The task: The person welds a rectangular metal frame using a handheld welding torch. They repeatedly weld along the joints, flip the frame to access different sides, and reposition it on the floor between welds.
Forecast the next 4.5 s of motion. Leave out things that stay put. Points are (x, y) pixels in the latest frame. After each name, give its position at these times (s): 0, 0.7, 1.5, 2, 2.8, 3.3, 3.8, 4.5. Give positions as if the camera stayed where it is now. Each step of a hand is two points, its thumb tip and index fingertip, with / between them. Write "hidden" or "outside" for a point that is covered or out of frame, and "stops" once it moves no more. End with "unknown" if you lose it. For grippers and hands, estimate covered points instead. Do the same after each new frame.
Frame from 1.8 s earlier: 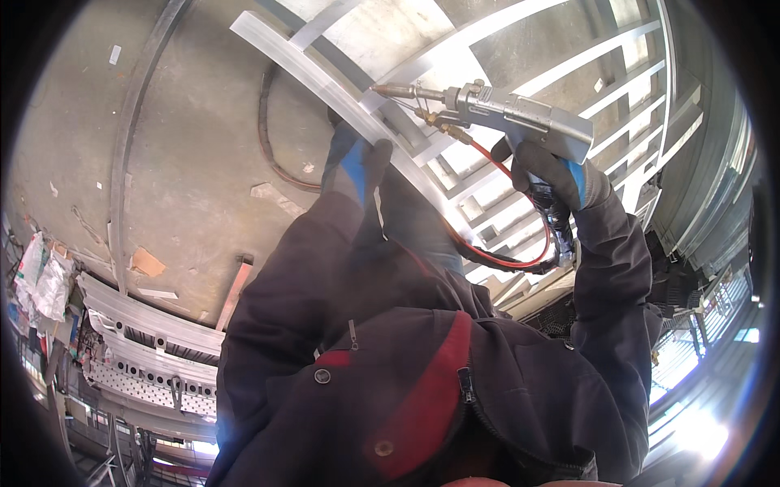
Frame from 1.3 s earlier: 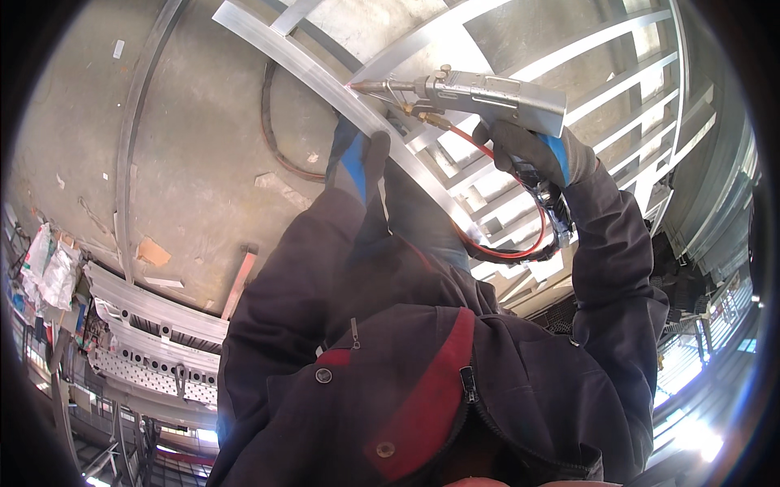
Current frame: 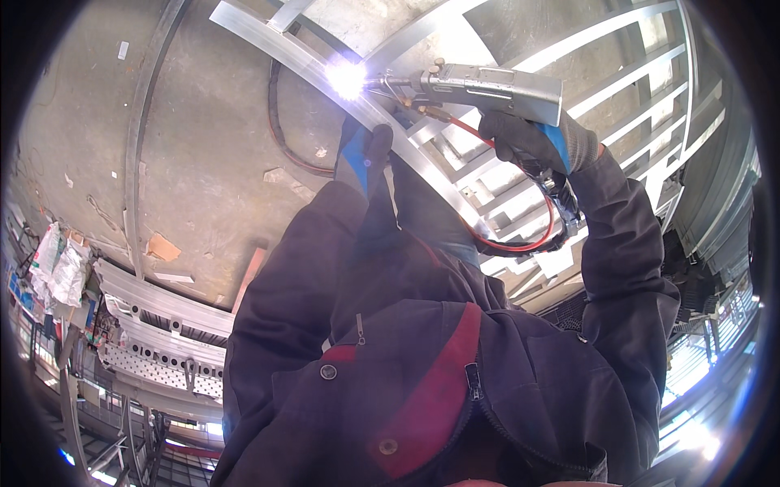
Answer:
handheld welding torch: (487, 89) (512, 117) (523, 151) (520, 148) (521, 154) (524, 161) (563, 210) (545, 214)
rectangular metal frame with rungs: (542, 55) (536, 60) (555, 101) (553, 94) (550, 100) (552, 102) (551, 111) (541, 128)
left hand: (383, 133)/(388, 125) (380, 128)/(382, 114) (421, 171)/(419, 164) (423, 166)/(420, 159) (424, 169)/(421, 162) (424, 169)/(423, 163) (422, 164)/(422, 162) (449, 198)/(451, 195)
right hand: (491, 127)/(487, 129) (519, 155)/(505, 153) (527, 188)/(515, 175) (523, 180)/(511, 169) (522, 182)/(519, 190) (523, 188)/(520, 195) (556, 241)/(547, 238) (541, 236)/(533, 235)

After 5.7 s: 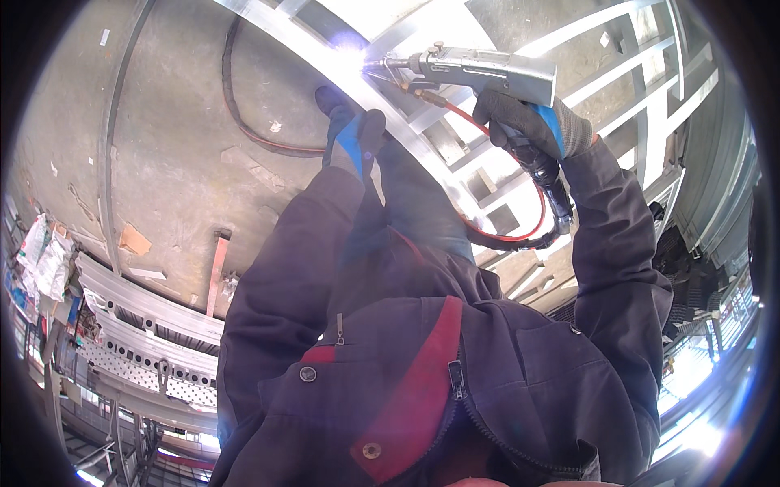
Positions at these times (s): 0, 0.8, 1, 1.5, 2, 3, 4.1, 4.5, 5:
handheld welding torch: (485, 72) (505, 96) (547, 147) (531, 154) (524, 148) (521, 143) (528, 156) (569, 209) (555, 219)
rectangular metal frame with rungs: (481, 18) (486, 23) (477, 53) (474, 75) (468, 75) (465, 77) (466, 77) (451, 69) (436, 70)
left hand: (373, 121)/(381, 124) (372, 117)/(378, 120) (358, 100)/(351, 98) (333, 67)/(334, 71) (334, 69)/(334, 72) (334, 67)/(333, 71) (335, 66)/(335, 69) (332, 51)/(308, 45) (354, 77)/(347, 78)
right hand: (483, 98)/(483, 117) (508, 133)/(499, 138) (547, 184)/(530, 178) (529, 185)/(518, 179) (524, 184)/(514, 175) (518, 175)/(517, 173) (526, 189)/(523, 187) (560, 233)/(554, 238) (546, 243)/(538, 234)

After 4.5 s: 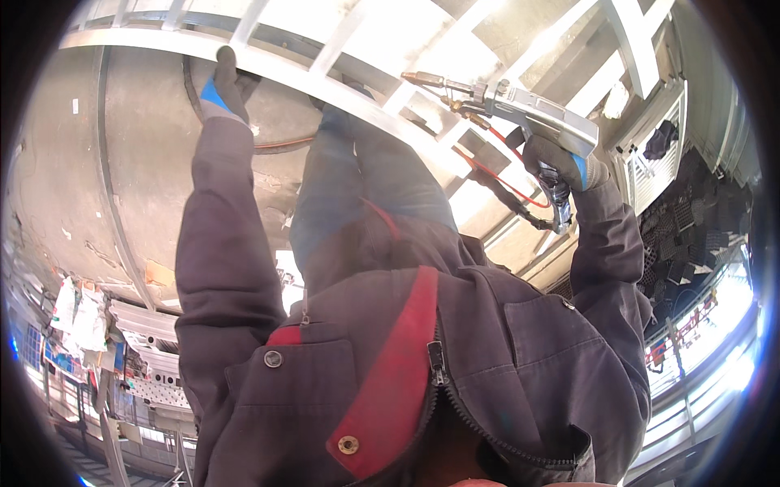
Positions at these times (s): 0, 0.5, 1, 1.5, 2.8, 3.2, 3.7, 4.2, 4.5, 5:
handheld welding torch: (534, 112) (522, 129) (500, 107) (494, 107) (494, 108) (499, 112) (558, 139) (577, 177) (567, 203) (639, 239)
rectangular metal frame with rungs: (360, 15) (343, 21) (346, 50) (345, 55) (347, 58) (347, 57) (328, 49) outside outside outside
left hand: (227, 46)/(220, 49) (256, 59)/(265, 63) (319, 85)/(317, 82) (322, 87)/(316, 82) (324, 88)/(315, 84) (323, 86)/(316, 83) (314, 84)/(306, 87) (297, 82)/(306, 86) (286, 82)/(310, 85) (286, 84)/(305, 85)
right hand: (530, 144)/(529, 153) (518, 160)/(509, 154) (505, 145)/(494, 140) (495, 138)/(490, 139) (493, 148)/(495, 138) (499, 148)/(498, 143) (552, 166)/(530, 161) (569, 205)/(547, 177) (563, 222)/(554, 197) (624, 269)/(614, 242)

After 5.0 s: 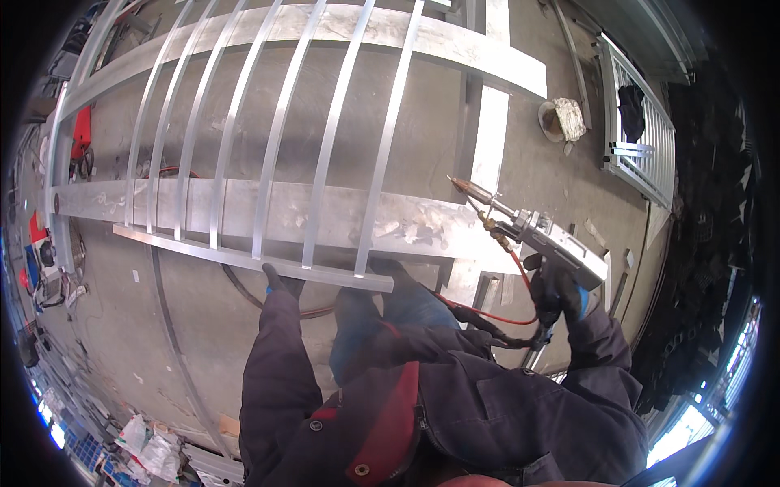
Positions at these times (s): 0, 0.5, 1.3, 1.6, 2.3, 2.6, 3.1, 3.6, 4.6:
handheld welding torch: (551, 241) (403, 247) (365, 255) (367, 255) (369, 256) (370, 256) (379, 254) (385, 253) (475, 205)
rectangular metal frame with rungs: (250, 103) (265, 196) (261, 227) (261, 228) (261, 227) (262, 226) (260, 228) (260, 227) (266, 165)
right hand: (547, 285)/(527, 266) (447, 241)/(445, 246) (416, 255)/(416, 248) (417, 255)/(417, 250) (418, 256)/(418, 251) (418, 258)/(420, 250) (424, 259)/(426, 250) (432, 257)/(432, 249) (533, 203)/(508, 213)

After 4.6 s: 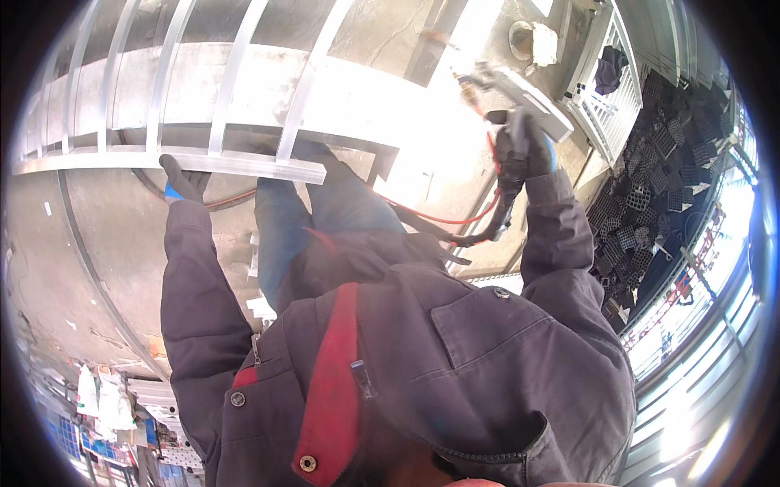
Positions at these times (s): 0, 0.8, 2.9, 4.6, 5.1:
handheld welding torch: (518, 95) (492, 92) (474, 96) stops
rectangular metal frame with rungs: (177, 30) (174, 28) outside outside outside
left hand: (163, 155)/(174, 156) (179, 161)/(188, 166) (173, 254)/(171, 245) (76, 136)/(92, 133) (71, 132)/(90, 132)
right hand: (528, 113)/(488, 114) (487, 80)/(478, 83) (348, 202)/(358, 199) (293, 156)/(317, 154) (321, 169)/(339, 175)

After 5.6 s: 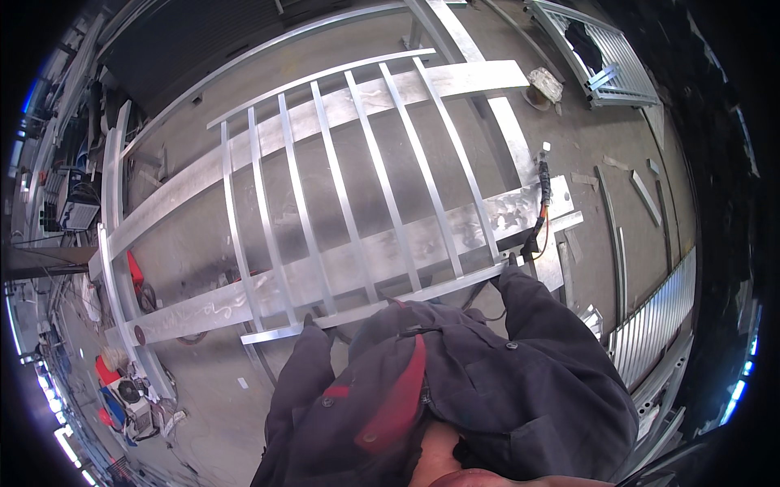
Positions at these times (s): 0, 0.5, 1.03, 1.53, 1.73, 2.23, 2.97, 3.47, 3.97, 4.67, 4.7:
left hand: (305, 313)/(317, 315) (302, 310)/(315, 313) (303, 313)/(316, 313) (335, 335)/(335, 324) (333, 326)/(332, 322) (345, 316)/(328, 309) (344, 306)/(332, 311) stops
right hand: (512, 249)/(499, 259) (509, 249)/(497, 257) (508, 249)/(497, 258) (500, 254)/(497, 263) (494, 262)/(502, 263) (471, 260)/(485, 239) (471, 265)/(485, 242) stops

